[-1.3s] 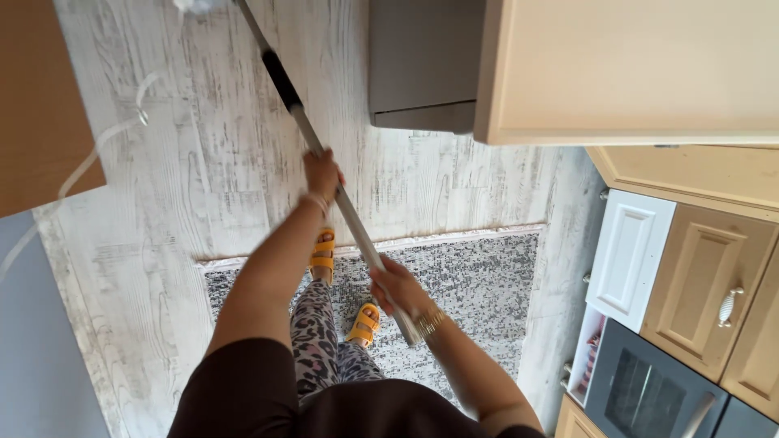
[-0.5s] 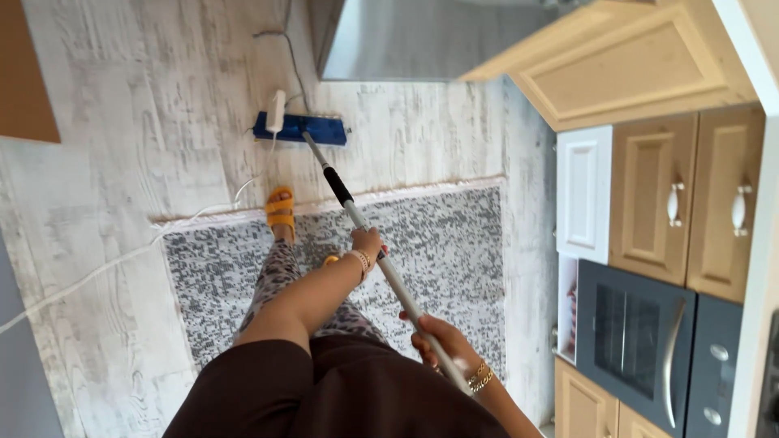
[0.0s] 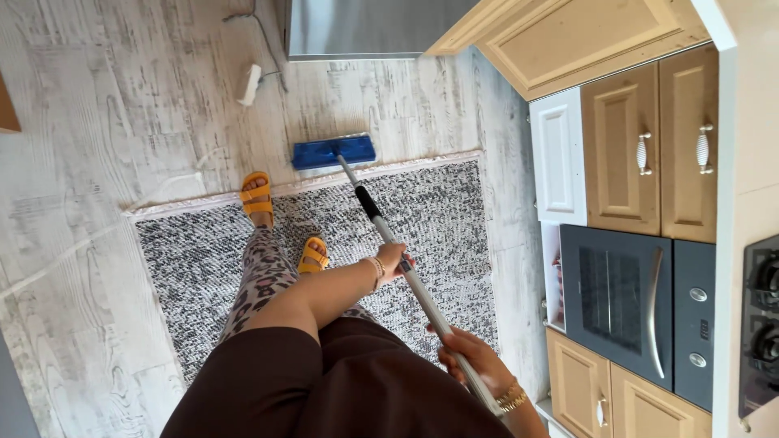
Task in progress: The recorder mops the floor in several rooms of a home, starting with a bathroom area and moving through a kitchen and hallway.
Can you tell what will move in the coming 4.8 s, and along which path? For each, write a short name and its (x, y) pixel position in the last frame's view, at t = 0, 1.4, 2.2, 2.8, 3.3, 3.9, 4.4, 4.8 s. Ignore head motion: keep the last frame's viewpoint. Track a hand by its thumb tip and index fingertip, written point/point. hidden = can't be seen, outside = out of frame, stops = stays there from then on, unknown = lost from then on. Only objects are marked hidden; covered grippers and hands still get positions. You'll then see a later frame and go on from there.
blue flat mop with silver pole: (379, 223) outside outside outside (21, 149) outside outside outside
wooden door with black handle: (7, 112) (7, 112) outside outside stops
left hand: (405, 246)/(403, 248) outside outside (107, 181)/(115, 193) (128, 165)/(125, 170) (113, 136)/(97, 155) (81, 109)/(80, 123) (77, 116)/(62, 126)
right hand: (447, 334)/(428, 331) (70, 245)/(66, 247) (25, 269)/(42, 267) (75, 243)/(69, 248) (142, 236)/(145, 242) (115, 172)/(112, 186) (56, 139)/(54, 150) (82, 166)/(80, 175)

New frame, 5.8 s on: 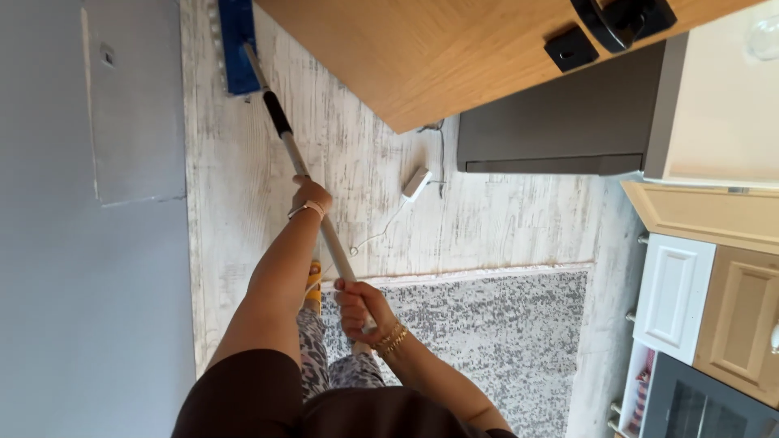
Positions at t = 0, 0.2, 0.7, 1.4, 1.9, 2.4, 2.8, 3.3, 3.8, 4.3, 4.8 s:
blue flat mop with silver pole: (292, 148) (320, 173) (404, 261) (461, 312) (497, 329) (543, 355) (474, 318) (465, 316) (446, 304) (434, 267) (421, 173)
wooden door with black handle: (438, 49) (438, 49) (438, 49) (438, 49) (360, 49) (349, 39) (112, 97) stops
left hand: (321, 197)/(297, 180) (344, 227)/(341, 219) (413, 321)/(414, 315) (468, 322)/(454, 315) (453, 160)/(467, 129) (423, 165)/(424, 146) (453, 276)/(443, 278) (441, 282)/(438, 286) (466, 331)/(448, 326) (453, 306)/(446, 302) (439, 216)/(433, 216)
right hand: (349, 284)/(344, 286) (382, 317)/(377, 318) (477, 420)/(472, 422) outside outside/(521, 423) outside/(557, 404) outside outside outside (492, 413)/(487, 397) (476, 312)/(471, 298)

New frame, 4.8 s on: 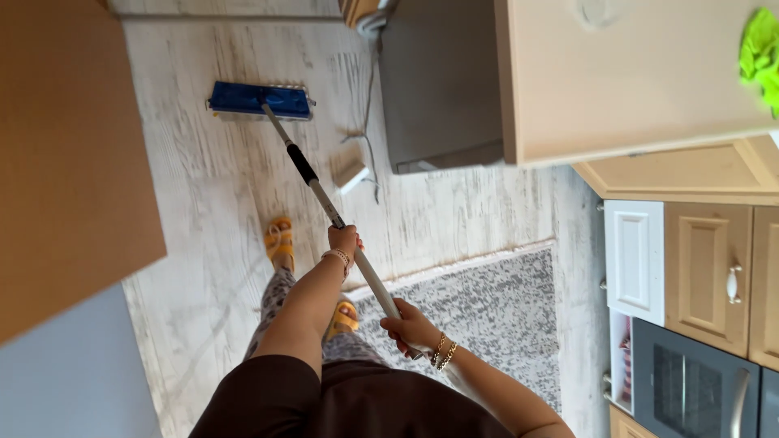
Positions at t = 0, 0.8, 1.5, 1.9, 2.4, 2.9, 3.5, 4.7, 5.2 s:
blue flat mop with silver pole: (318, 190) (268, 90) (227, 107) (198, 44) (235, 83) (228, 63) outside outside outside
left hand: (355, 227)/(349, 227) (315, 148)/(313, 155) (281, 151)/(278, 158) (257, 100)/(256, 109) (305, 133)/(304, 140) (292, 103)/(294, 110) outside outside outside
right hand: (382, 321)/(383, 306) (330, 238)/(337, 222) (304, 242)/(306, 226) (253, 178)/(258, 169) (345, 218)/(345, 204) (333, 171)/(330, 159) outside outside outside

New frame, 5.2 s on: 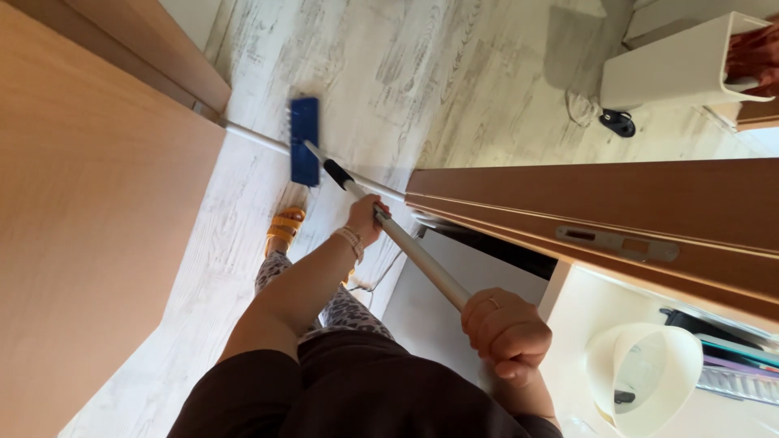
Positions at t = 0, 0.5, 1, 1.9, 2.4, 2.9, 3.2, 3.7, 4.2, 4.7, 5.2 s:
blue flat mop with silver pole: (357, 191) (303, 181) (279, 189) (393, 222) (390, 232) (413, 226) (420, 228) (345, 194) (379, 206) (416, 215) (386, 146)
left hand: (377, 195)/(377, 200) (326, 183)/(326, 188) (310, 193)/(310, 197) (414, 220)/(413, 225) (394, 231)/(394, 240) (408, 224)/(406, 229) (417, 227)/(416, 232) (357, 189)/(355, 198) (396, 212)/(394, 216) (426, 216)/(424, 220) (398, 144)/(399, 151)
right hand: (499, 369)/(498, 356) (445, 312)/(446, 316) (395, 302)/(402, 304) (509, 368)/(515, 368) (532, 426)/(514, 402) (506, 390)/(496, 384) (538, 409)/(523, 400) (487, 309)/(485, 307) (506, 308)/(506, 314) (517, 349)/(526, 353) (569, 264)/(553, 251)

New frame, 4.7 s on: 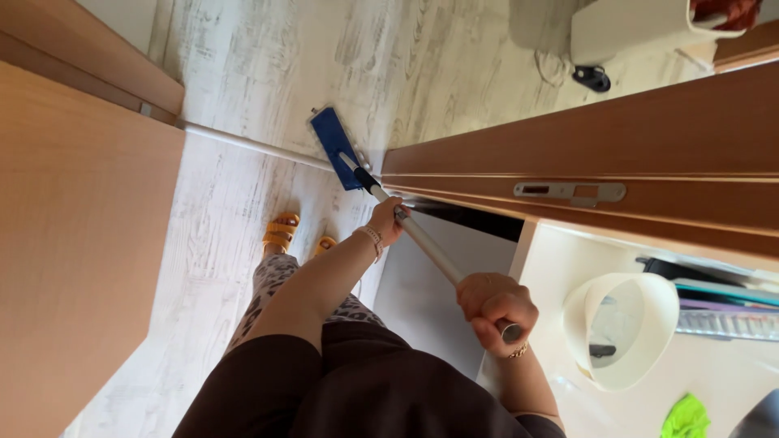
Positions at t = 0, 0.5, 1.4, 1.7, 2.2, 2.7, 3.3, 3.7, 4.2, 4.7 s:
blue flat mop with silver pole: (381, 195) (334, 123) outside (114, 32) (158, 310) (188, 339) (283, 155) (305, 21) outside outside
left hand: (401, 196)/(399, 201) (359, 124)/(361, 132) (213, 17)/(204, 21) outside (134, 229)/(148, 242) (166, 263)/(180, 273) (235, 114)/(248, 126) outside outside outside
right hand: (479, 319)/(492, 322) (514, 221)/(502, 210) outside outside (19, 123)/(48, 107) (72, 215)/(103, 208) outside outside outside outside

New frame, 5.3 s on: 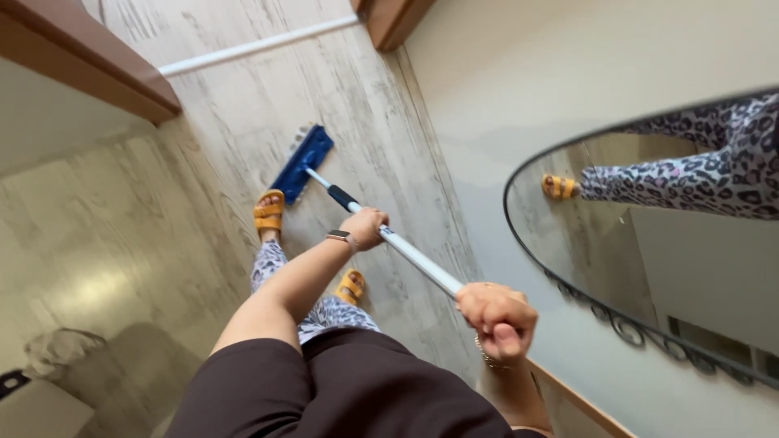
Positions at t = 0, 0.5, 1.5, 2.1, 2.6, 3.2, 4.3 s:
blue flat mop with silver pole: (358, 211) (418, 274) (381, 146) (492, 264) (474, 336) (395, 285) (527, 413)
left hand: (384, 235)/(382, 229) (437, 285)/(424, 280) (385, 178)/(373, 170) (475, 285)/(475, 274) (476, 354)/(470, 342) (403, 274)/(400, 269) (526, 383)/(518, 376)
right hand: (498, 325)/(492, 328) outside/(556, 434) (485, 258)/(481, 264) (616, 414)/(607, 417) outside (546, 389)/(542, 395) outside

